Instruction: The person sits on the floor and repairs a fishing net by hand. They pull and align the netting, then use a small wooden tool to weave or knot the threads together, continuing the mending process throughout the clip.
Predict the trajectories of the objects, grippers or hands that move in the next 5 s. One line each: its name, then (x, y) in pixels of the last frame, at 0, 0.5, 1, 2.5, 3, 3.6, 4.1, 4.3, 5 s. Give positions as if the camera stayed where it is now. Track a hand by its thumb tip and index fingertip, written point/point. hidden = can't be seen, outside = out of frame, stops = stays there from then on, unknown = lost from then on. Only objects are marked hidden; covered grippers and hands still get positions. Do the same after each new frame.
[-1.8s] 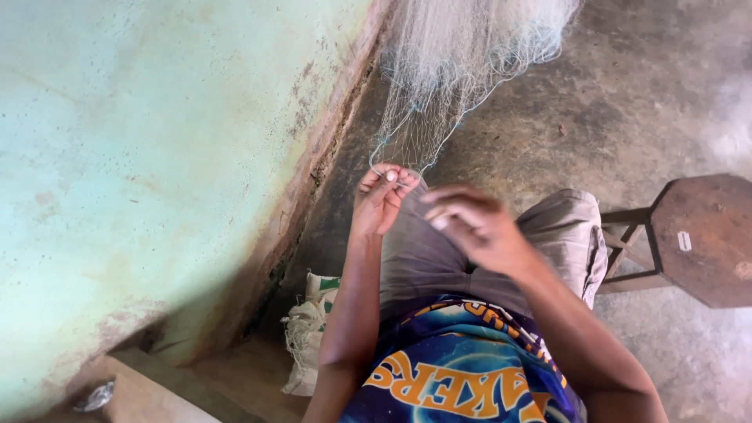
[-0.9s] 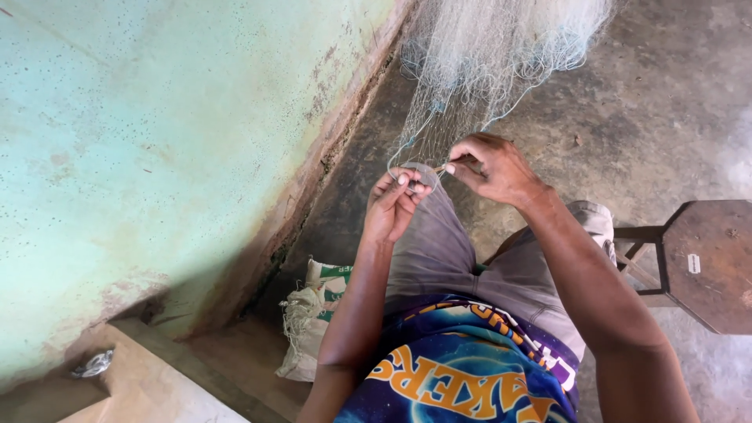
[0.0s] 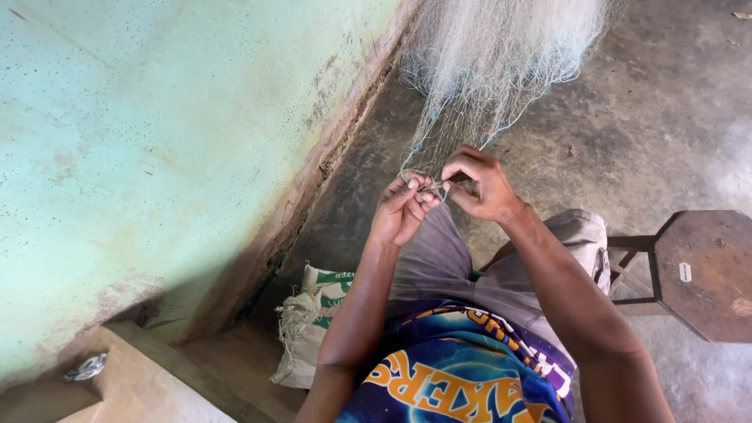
white fishing net with blue edge cord: (482, 65) (478, 63) (473, 67) (473, 72) (476, 71) (481, 65) (475, 76) stops
wooden netting needle: (439, 184) (430, 195) (460, 218) (459, 184) (452, 188) (466, 205) (479, 222) (500, 208) (540, 163)
left hand: (414, 183)/(422, 180) (416, 180)/(422, 178) (416, 181)/(422, 178) (418, 180)/(424, 177) (422, 180)/(429, 178) (430, 185)/(433, 181) (425, 183)/(431, 179) (424, 187)/(432, 181) (424, 190)/(429, 182)
right hand: (443, 183)/(444, 178) (423, 213)/(420, 208) (473, 226)/(458, 216) (462, 188)/(459, 184) (452, 188)/(451, 183) (432, 196)/(431, 189) (482, 232)/(479, 223) (520, 204)/(517, 202) (558, 150)/(558, 146)

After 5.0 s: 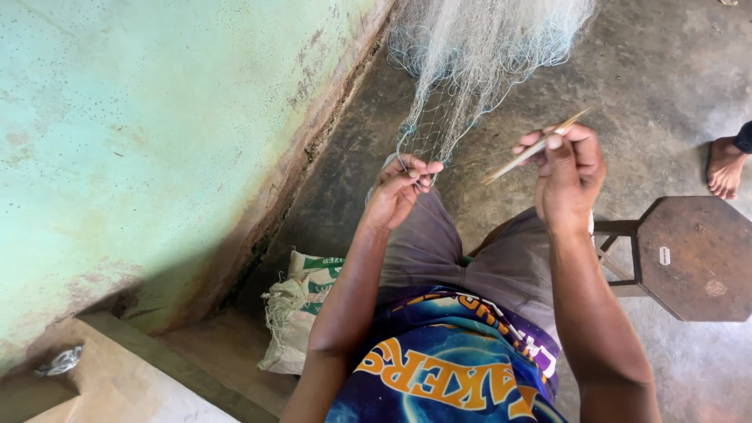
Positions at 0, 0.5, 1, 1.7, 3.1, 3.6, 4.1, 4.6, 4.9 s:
white fishing net with blue edge cord: (470, 56) (467, 57) (466, 52) (471, 51) (495, 40) (514, 40) (531, 47) (543, 64) (549, 62)
wooden netting needle: (536, 147) (589, 118) (609, 106) (635, 112) (407, 299) stops
small razor blade: (664, 255) (664, 255) (664, 255) (664, 255) (664, 255) (664, 255) (664, 255) (664, 255) (647, 253)
left hand: (416, 174)/(422, 166) (422, 175)/(418, 169) (427, 175)/(418, 167) (428, 170)/(419, 169) (458, 175)/(444, 166) (474, 178)/(458, 167) (454, 170)/(438, 164) (458, 169)/(444, 158) (464, 167)/(448, 159)
right hand: (557, 133)/(557, 129) (612, 102)/(613, 107) (634, 84)/(634, 89) (671, 87)/(662, 87) (475, 202)/(480, 195) (488, 169)/(487, 177) (573, 187)/(570, 181) (639, 258)/(679, 253) (643, 258)/(650, 255)

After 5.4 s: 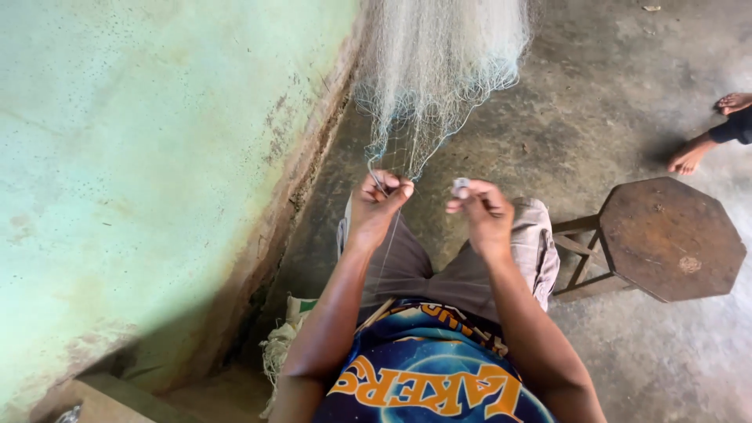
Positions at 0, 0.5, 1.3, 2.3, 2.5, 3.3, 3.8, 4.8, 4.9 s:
white fishing net with blue edge cord: (432, 65) (416, 76) (399, 89) (400, 87) (402, 88) (392, 107) (385, 126) (387, 70) (385, 64)
wooden netting needle: (376, 315) (376, 315) (376, 315) (376, 315) (376, 315) (376, 315) (411, 286) (508, 206) (458, 206)
small razor blade: (461, 186) (419, 186) (413, 186) (406, 186) (403, 200) (528, 221) (603, 233) stops
left hand: (411, 189)/(394, 184) (414, 191)/(400, 187) (410, 196)/(396, 189) (400, 197)/(388, 191) (395, 198)/(383, 192) (368, 183)/(357, 180) (362, 180)/(357, 177) (351, 201)/(345, 199) (351, 201)/(343, 200)
right hand: (467, 192)/(467, 187) (421, 195)/(426, 186) (413, 187)/(411, 187) (408, 190)/(404, 190) (412, 203)/(407, 200) (633, 233)/(642, 237) (367, 322)/(364, 301) (488, 205)/(475, 180) (449, 203)/(431, 187)

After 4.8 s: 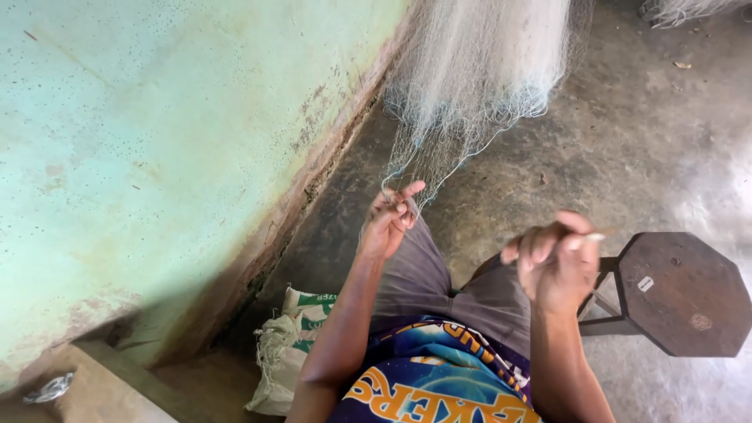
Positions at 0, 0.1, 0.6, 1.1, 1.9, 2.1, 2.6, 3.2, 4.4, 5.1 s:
white fishing net with blue edge cord: (470, 82) (470, 77) (467, 83) (463, 86) (453, 91) (454, 91) (448, 95) (460, 97) (449, 103) (456, 97)
wooden netting needle: (576, 241) (518, 231) (457, 197) (449, 188) (444, 192) (427, 204) (427, 290) (381, 321) (431, 211) (423, 188)
left hand: (403, 207)/(397, 204) (405, 207)/(395, 205) (426, 215)/(406, 213) (427, 212)/(407, 212) (426, 210)/(408, 209) (428, 214)/(411, 208) (420, 206)/(408, 204) (422, 210)/(406, 206) (413, 199)/(398, 199) (421, 204)/(408, 204)
right hand: (568, 239)/(557, 211) (526, 229)/(501, 209) (458, 202)/(459, 196) (455, 190)/(447, 185) (450, 196)/(446, 187) (435, 207)/(427, 195) (422, 277)/(418, 271) (382, 318)/(373, 309) (428, 217)/(430, 208) (428, 192)/(431, 184)

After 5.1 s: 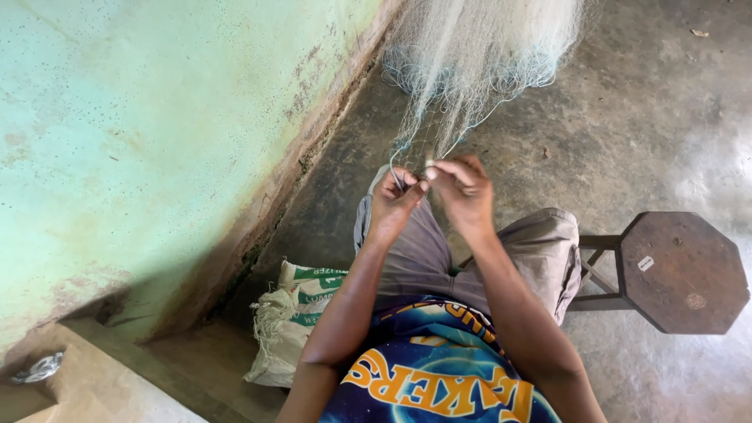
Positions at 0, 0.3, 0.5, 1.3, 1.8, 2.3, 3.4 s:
white fishing net with blue edge cord: (470, 65) (460, 72) (456, 77) (446, 77) (448, 77) (460, 68) (470, 66)
wooden netting needle: (430, 168) (522, 158) (536, 160) (553, 178) (561, 218) (424, 180) (446, 186)
left hand: (426, 184)/(412, 183) (414, 182)/(400, 183) (411, 182)/(396, 186) (413, 188)/(396, 189) (418, 189)/(398, 192) (405, 181)/(383, 188) (425, 178)/(403, 190)
right hand: (435, 172)/(438, 163) (535, 152)/(532, 147) (555, 155)/(553, 148) (568, 170)/(567, 167) (576, 211)/(579, 202) (433, 183)/(424, 173) (447, 192)/(446, 179)

